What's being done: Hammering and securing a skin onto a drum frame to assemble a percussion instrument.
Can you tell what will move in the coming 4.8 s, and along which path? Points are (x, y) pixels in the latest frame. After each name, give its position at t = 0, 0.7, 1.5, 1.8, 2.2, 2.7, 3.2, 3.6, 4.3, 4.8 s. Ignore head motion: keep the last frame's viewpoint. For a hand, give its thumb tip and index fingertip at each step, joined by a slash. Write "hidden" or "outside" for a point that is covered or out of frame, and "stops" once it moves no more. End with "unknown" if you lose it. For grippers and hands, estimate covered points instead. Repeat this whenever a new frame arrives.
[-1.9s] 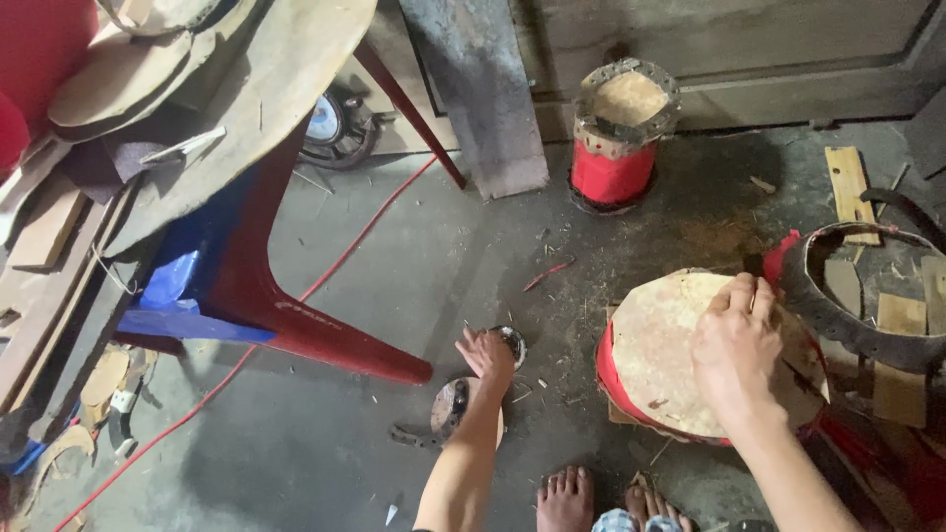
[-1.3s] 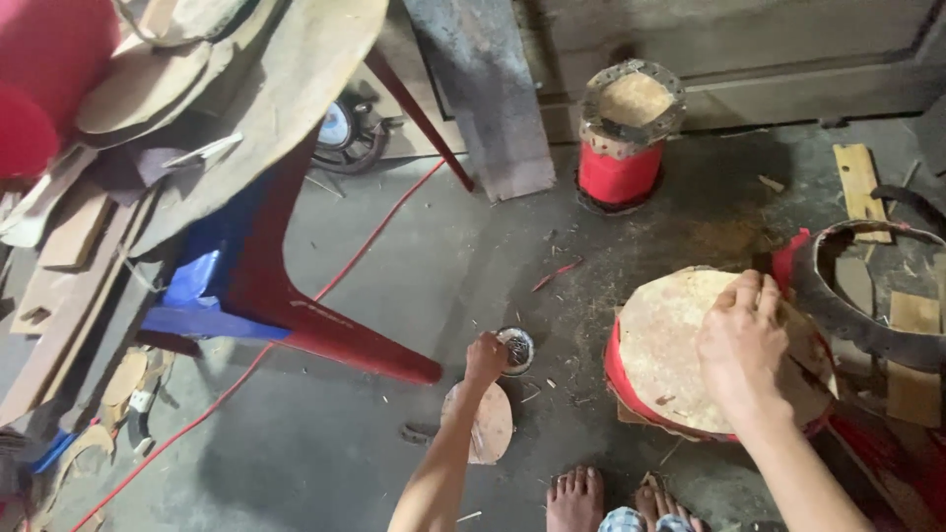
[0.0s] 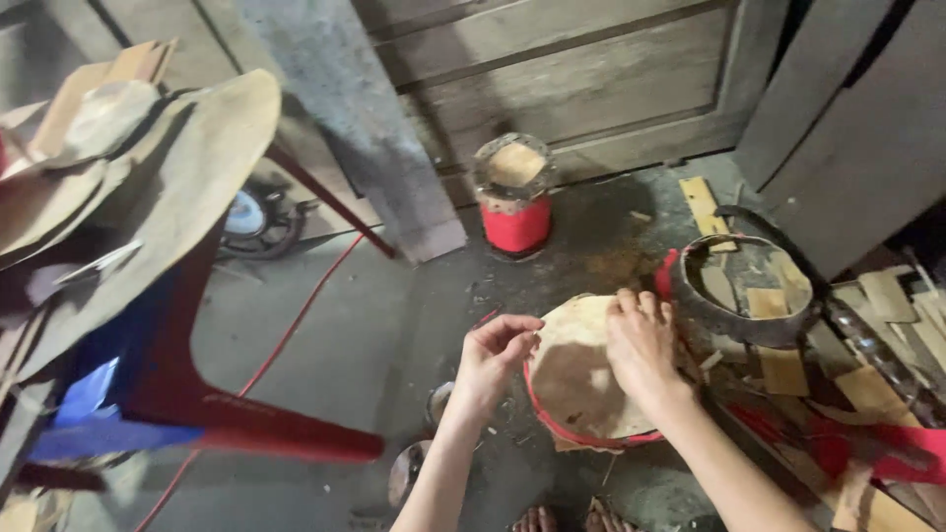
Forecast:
small metal nail: (538, 328) (563, 297) (617, 286) (624, 283) (624, 284) (617, 294) (615, 293) (614, 290) (615, 292) hidden
left hand: (536, 335)/(540, 322) (559, 312)/(564, 289) (598, 301)/(602, 295) (599, 301)/(608, 270) (608, 299)/(616, 267) (613, 302)/(620, 291) (609, 302)/(613, 292) (608, 295)/(612, 289) (609, 298)/(612, 294) (612, 305)/(617, 297)
right hand: (616, 327)/(614, 311) (617, 313)/(615, 299) (625, 303)/(615, 297) (633, 305)/(612, 300) (618, 303)/(612, 296) (623, 304)/(616, 293) (622, 303)/(617, 291) (618, 301)/(617, 292) (618, 304)/(613, 293) (782, 308)/(790, 304)

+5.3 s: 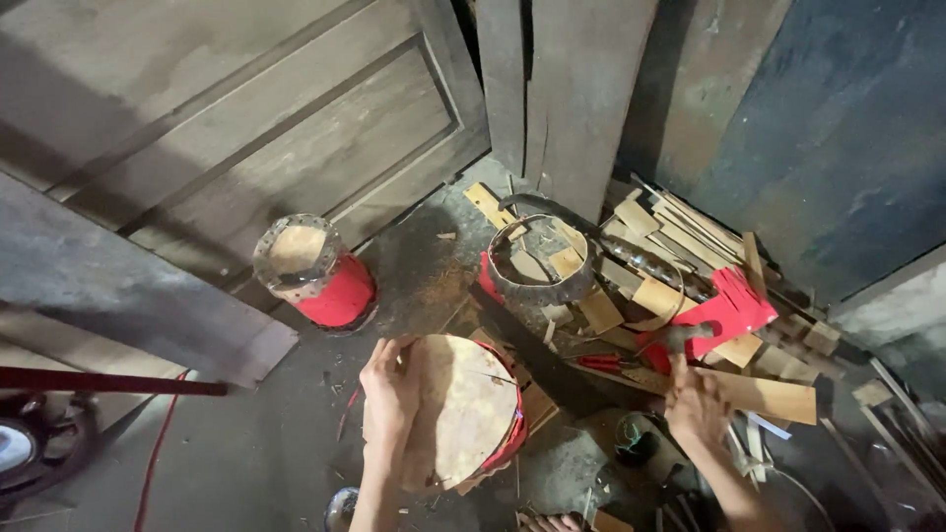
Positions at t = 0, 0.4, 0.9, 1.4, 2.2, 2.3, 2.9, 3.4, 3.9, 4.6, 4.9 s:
claw hammer with wooden handle: (678, 362) (684, 365) (610, 295) (399, 358) (392, 352) (397, 356) (389, 351) (388, 359) (382, 358) (392, 355) (408, 364)
left hand: (414, 346)/(419, 338) (419, 348)/(425, 338) (404, 352)/(410, 349) (410, 350)/(412, 350) (410, 351)/(411, 353) (412, 348)/(414, 346) (409, 351)/(411, 349) (407, 353)/(410, 357) (412, 351)/(416, 346) (412, 351)/(411, 358) (408, 359)/(409, 336)
right hand: (672, 396)/(686, 355) (679, 394)/(689, 352) (626, 336)/(625, 334) (464, 390)/(449, 331) (466, 396)/(445, 325) (464, 400)/(441, 330) (462, 387)/(449, 323) (458, 396)/(441, 331) (456, 398)/(441, 329) (465, 386)/(459, 327) (477, 395)/(466, 338)

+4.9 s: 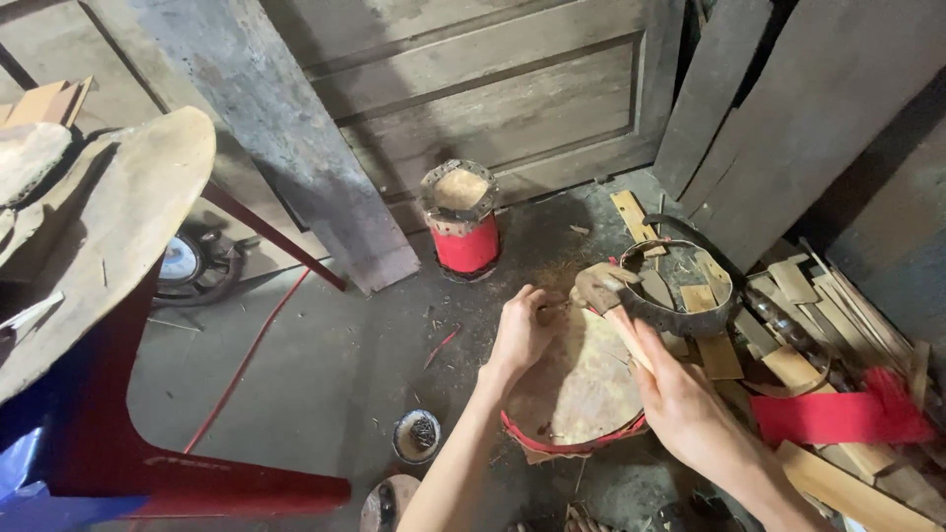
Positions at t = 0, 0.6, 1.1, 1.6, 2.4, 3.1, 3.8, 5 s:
claw hammer with wooden handle: (616, 315) (601, 317) (595, 315) (595, 309) (598, 301) (595, 306) (595, 301) (600, 310)
right hand: (639, 373)/(640, 319) (620, 380)/(622, 321) (613, 370)/(615, 318) (612, 377)/(612, 312) (617, 364)/(617, 297) (617, 370)/(617, 311) (614, 330)/(608, 316) (621, 371)/(623, 314)

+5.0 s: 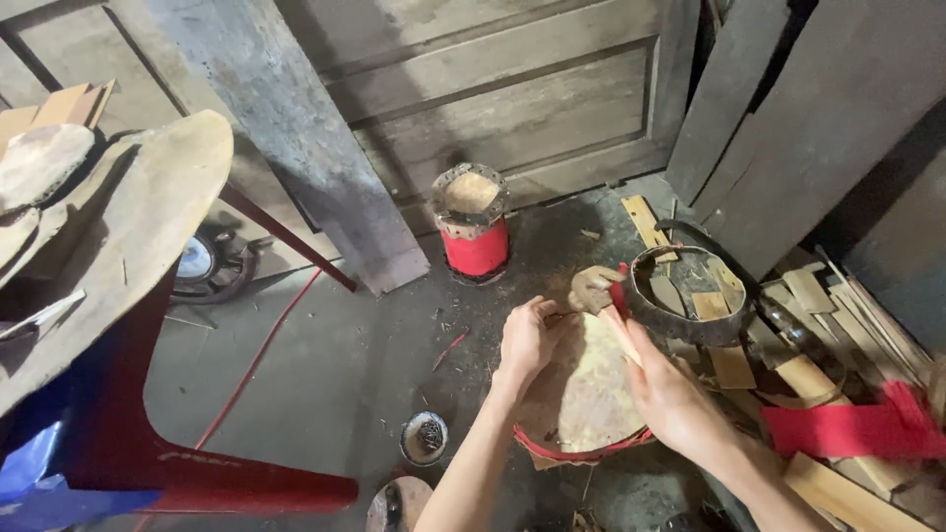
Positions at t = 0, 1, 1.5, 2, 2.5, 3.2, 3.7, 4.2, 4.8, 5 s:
right hand: (630, 377)/(633, 320) (639, 368)/(645, 307) (623, 379)/(629, 319) (647, 381)/(655, 326) (628, 385)/(624, 320) (625, 382)/(628, 313) (626, 397)/(629, 331) (624, 389)/(623, 322) (644, 380)/(644, 319) (624, 375)/(623, 313)

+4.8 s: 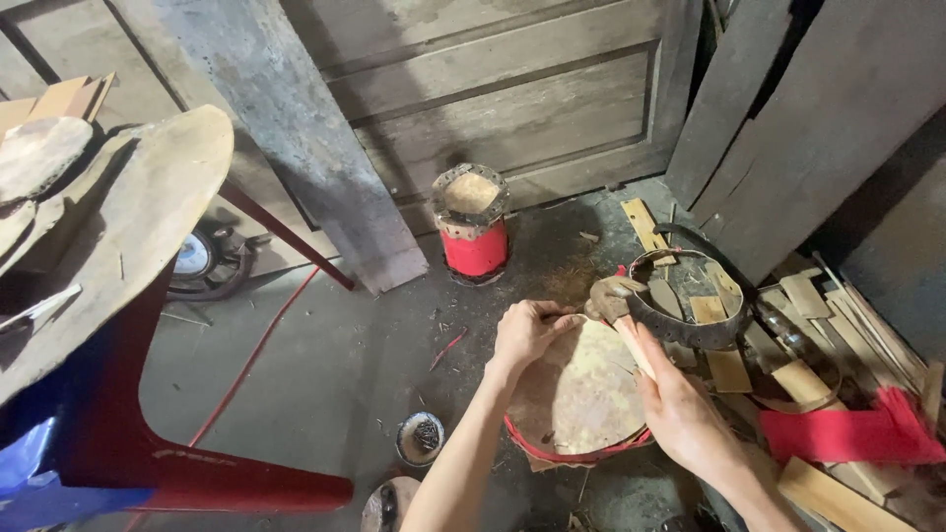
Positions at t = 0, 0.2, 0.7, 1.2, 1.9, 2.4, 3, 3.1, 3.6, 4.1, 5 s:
claw hammer with wooden handle: (624, 325) (608, 320) (608, 304) (611, 306) (612, 335) (612, 333) (607, 314) (606, 313) (606, 320) (607, 314) (613, 314)
right hand: (642, 383)/(642, 322) (622, 378)/(622, 316) (626, 373)/(632, 298) (635, 375)/(633, 303) (626, 397)/(628, 332) (628, 393)/(630, 332) (627, 378)/(634, 307) (623, 380)/(628, 309) (618, 389)/(619, 318) (629, 377)/(633, 309) (627, 381)/(637, 314)

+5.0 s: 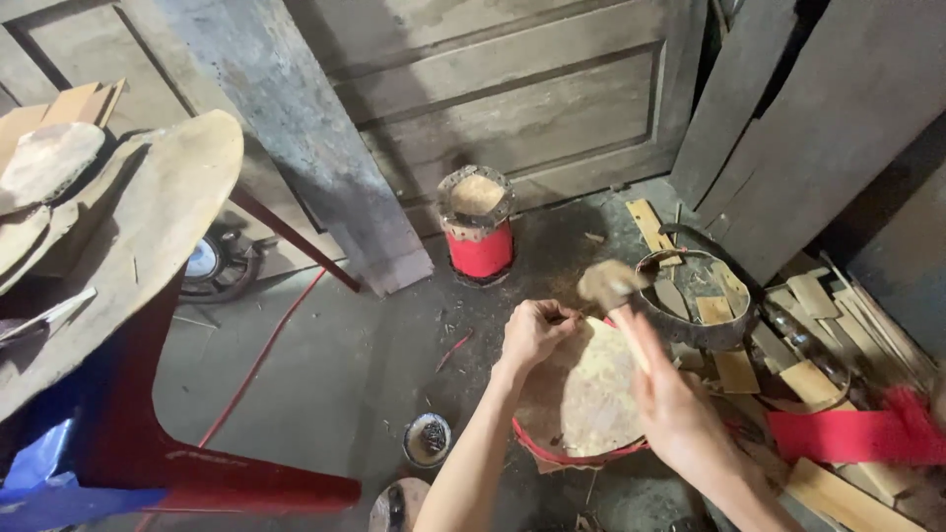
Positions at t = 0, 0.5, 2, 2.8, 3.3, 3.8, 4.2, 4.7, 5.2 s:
claw hammer with wooden handle: (621, 313) (613, 319) (607, 323) (609, 324) (737, 373) (747, 407) (656, 331) (615, 317) (618, 308)
right hand: (635, 380)/(645, 314) (626, 386)/(628, 315) (621, 381)/(610, 324) (620, 384)/(621, 320) (727, 423)/(758, 379) (737, 456)/(767, 422) (672, 391)/(674, 335) (632, 374)/(625, 315) (634, 370)/(632, 304)

